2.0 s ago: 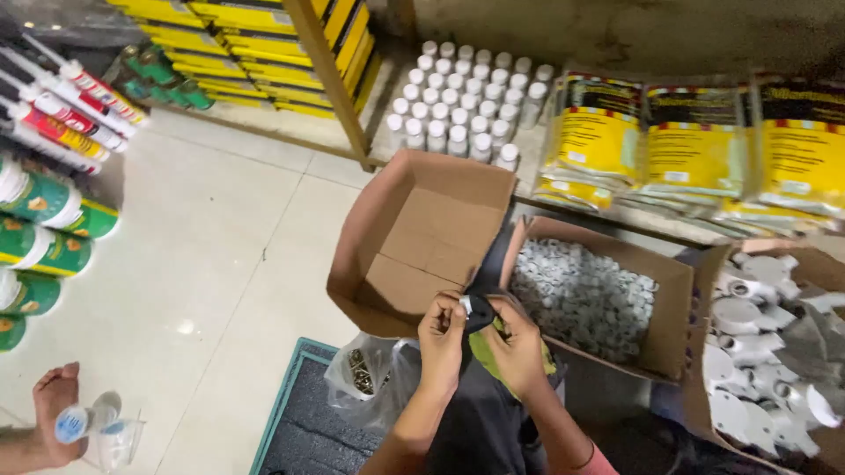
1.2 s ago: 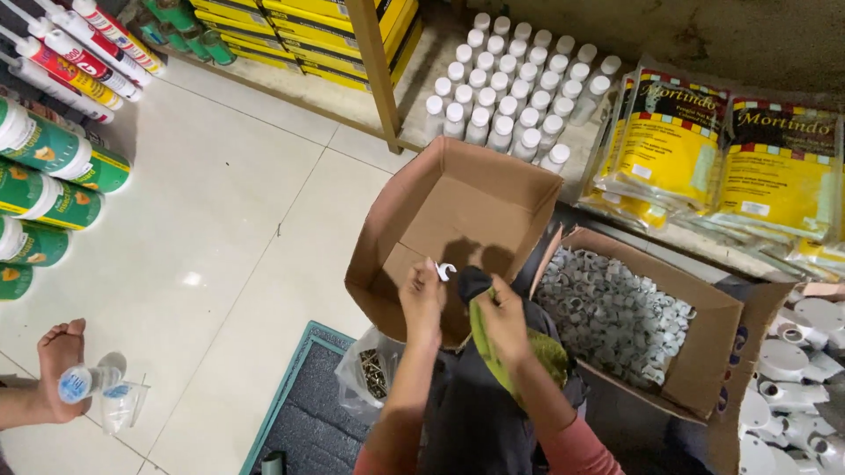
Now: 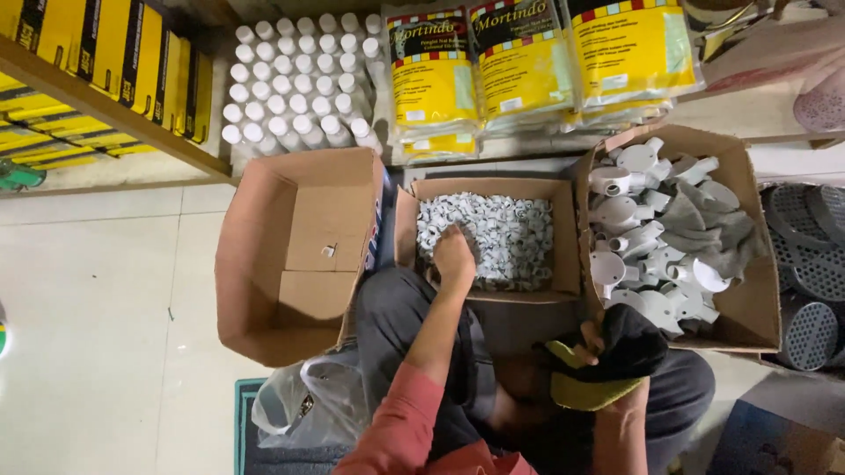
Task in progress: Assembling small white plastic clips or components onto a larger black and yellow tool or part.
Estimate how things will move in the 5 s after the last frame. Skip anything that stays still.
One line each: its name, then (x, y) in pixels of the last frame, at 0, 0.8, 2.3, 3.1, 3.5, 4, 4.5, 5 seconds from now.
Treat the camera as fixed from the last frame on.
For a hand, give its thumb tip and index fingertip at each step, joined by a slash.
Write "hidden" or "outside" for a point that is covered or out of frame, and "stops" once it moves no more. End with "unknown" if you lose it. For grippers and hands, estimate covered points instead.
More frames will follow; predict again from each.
black and yellow-green cloth: (610, 363) (524, 371) (521, 402) (394, 332) (428, 324) (548, 334) (559, 308) (538, 355)
small white plastic clip: hidden (521, 296) hidden (369, 277) (340, 263) (343, 253) stops
small white plastic clip: hidden hidden hidden hidden hidden hidden (487, 247) (519, 294)
left hand: (459, 240)/(451, 230) (512, 373)/(528, 339) (509, 365)/(524, 393) (345, 299)/(341, 304) (319, 293)/(315, 286) (476, 255)/(474, 249) (495, 245)/(491, 246) (523, 332)/(528, 338)
right hand: (619, 327)/(610, 321) (535, 345)/(527, 348) (544, 383)/(544, 391) (379, 299)/(366, 291) (419, 302)/(427, 285) (563, 295)/(557, 298) (579, 281)/(563, 287) (548, 326)/(559, 350)

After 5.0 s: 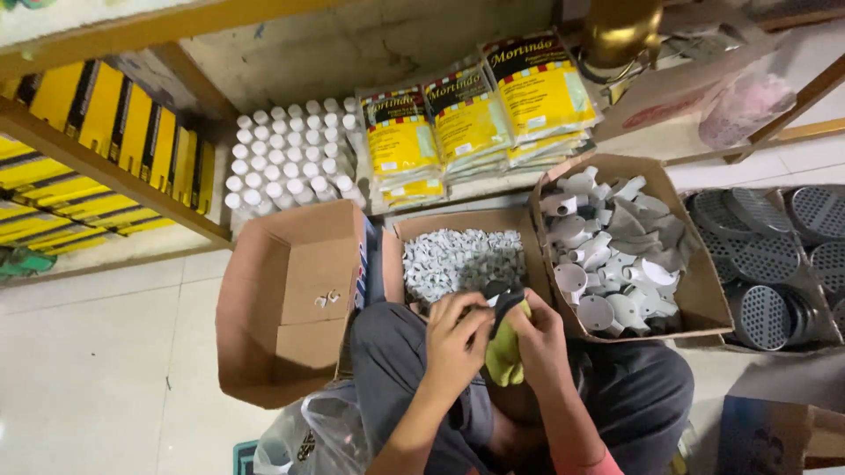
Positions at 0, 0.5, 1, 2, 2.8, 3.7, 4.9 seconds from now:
black and yellow-green cloth: (506, 336) (508, 351) (497, 361) (502, 366) (392, 342) (564, 340) (497, 374)
small white plastic clip: (492, 302) (496, 315) (488, 315) (495, 345) (363, 309) (321, 313) (321, 313)
left hand: (487, 312)/(492, 315) (485, 345)/(491, 337) (487, 338)/(485, 341) (474, 344)/(485, 362) (329, 312)/(323, 312) (463, 266)/(455, 257) (474, 367)/(466, 373)
right hand: (511, 312)/(522, 328) (509, 328)/(498, 327) (521, 341)/(505, 336) (505, 358)/(497, 337) (380, 309)/(371, 297) (551, 316)/(541, 318) (484, 343)/(485, 350)

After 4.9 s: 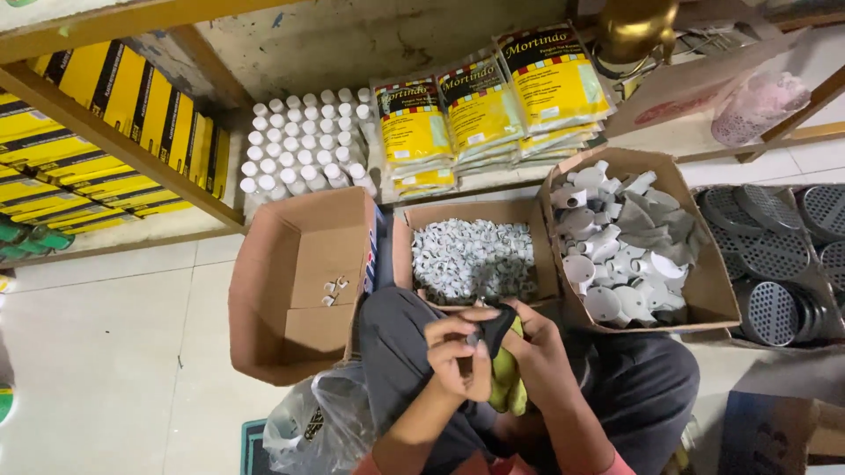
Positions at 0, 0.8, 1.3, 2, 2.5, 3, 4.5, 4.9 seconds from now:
black and yellow-green cloth: (502, 354) (502, 356) (509, 337) (502, 340) (443, 322) (389, 315) (544, 305) (514, 305)
small white plastic clip: (473, 339) (497, 316) (498, 314) (464, 308) (441, 304) (342, 293) stops
small white plastic clip: hidden hidden hidden hidden hidden hidden (477, 251) (508, 277)
left hand: (480, 343)/(471, 349) (486, 333)/(499, 327) (488, 323)/(493, 314) (485, 334)/(497, 337) (415, 304)/(419, 310) (316, 301)/(316, 293) (478, 245)/(472, 241) (504, 276)/(511, 277)
right hand: (489, 324)/(490, 330) (503, 330)/(493, 325) (519, 327)/(505, 326) (505, 331)/(494, 335) (438, 302)/(441, 315) (376, 288)/(367, 284) (562, 274)/(548, 274) (523, 291)/(513, 286)

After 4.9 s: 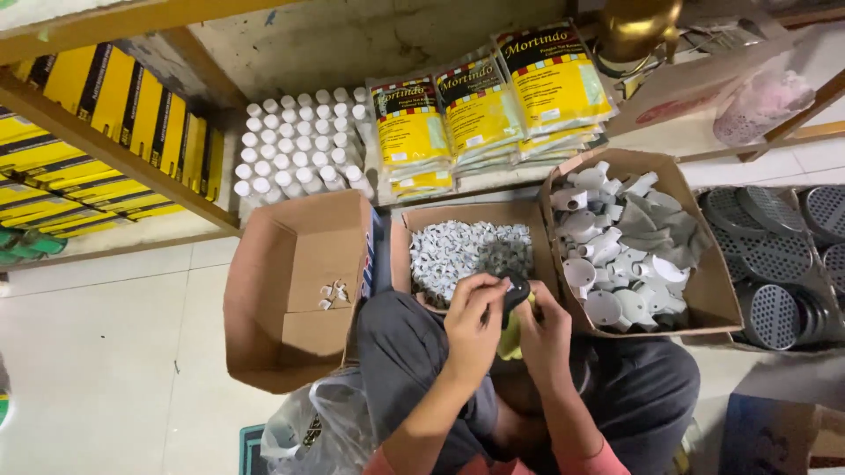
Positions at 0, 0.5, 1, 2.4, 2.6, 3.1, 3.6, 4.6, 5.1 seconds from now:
black and yellow-green cloth: (512, 314) (509, 350) (505, 365) (390, 345) (440, 345) (554, 321) (547, 307) (514, 368) (509, 355)
small white plastic clip: (507, 284) (504, 307) (503, 329) (349, 312) (345, 327) stops
small white plastic clip: hidden hidden hidden hidden hidden hidden (502, 264) (498, 308) (495, 343)
left hand: (502, 287)/(510, 288) (505, 345)/(500, 323) (492, 345)/(506, 354) (316, 315)/(315, 319) (364, 301)/(363, 303) (482, 268)/(480, 256) (498, 261)/(500, 262) (504, 365)/(501, 391) (491, 345)/(488, 350)
right hand: (522, 300)/(512, 295) (514, 332)/(507, 323) (507, 348)/(508, 354) (379, 319)/(367, 309) (419, 314)/(414, 316) (544, 287)/(531, 296) (566, 280)/(552, 289) (519, 342)/(519, 358) (496, 355)/(508, 330)

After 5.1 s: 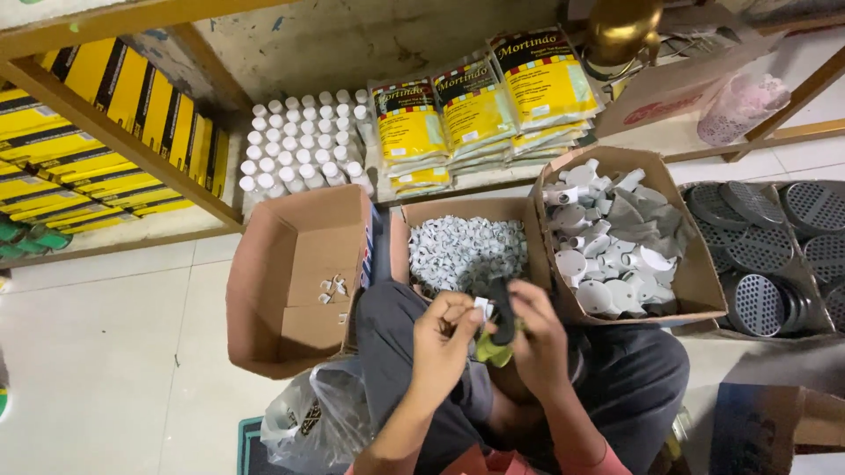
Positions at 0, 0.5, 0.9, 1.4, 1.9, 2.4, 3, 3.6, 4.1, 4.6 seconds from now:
black and yellow-green cloth: (498, 325) (487, 347) (498, 344) (464, 330) (393, 320) (442, 333) (534, 332) (564, 323) (502, 311) (501, 338)
small white plastic clip: (483, 309) (482, 318) (490, 325) (450, 307) (357, 295) hidden hidden hidden hidden hidden
small white plastic clip: hidden hidden hidden hidden hidden hidden hidden (481, 267) (494, 295) (494, 307)
left hand: (479, 309)/(477, 316) (475, 308)/(495, 308) (483, 313)/(499, 313) (440, 305)/(452, 303) (349, 300)/(353, 300) (336, 296)/(328, 288) (462, 268)/(462, 263) (485, 264)/(481, 265) (482, 281)/(488, 291) (485, 313)/(488, 314)
right hand: (485, 324)/(496, 302) (484, 332)/(478, 316) (499, 323)/(485, 318) (465, 299)/(463, 320) (390, 293)/(397, 291) (451, 297)/(434, 304) (579, 307)/(549, 301) (563, 311)/(562, 304) (504, 307)/(498, 286) (510, 326)/(504, 314)

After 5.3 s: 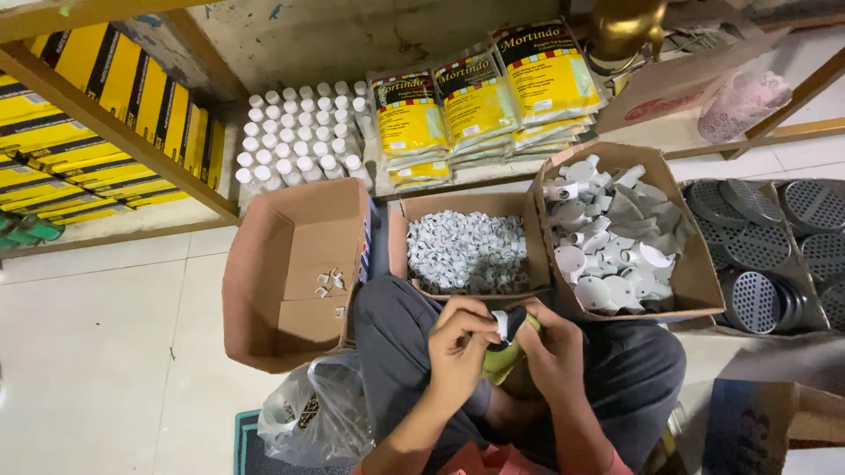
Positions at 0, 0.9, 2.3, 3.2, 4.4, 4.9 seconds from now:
black and yellow-green cloth: (507, 343) (457, 336) (557, 315) (502, 297) (496, 329) (502, 333)
small white plastic clip: (500, 323) (438, 310) hidden hidden hidden hidden
small white plastic clip: hidden hidden hidden (496, 269) (501, 299) (498, 317)
left hand: (488, 321)/(497, 331) (416, 308)/(432, 316) (468, 248)/(451, 241) (495, 280)/(501, 282) (486, 316)/(497, 308) (490, 313)/(495, 327)
right hand: (521, 323)/(511, 330) (456, 303)/(446, 312) (577, 294)/(581, 315) (515, 270)/(500, 291) (509, 315)/(504, 297) (506, 320)/(500, 318)

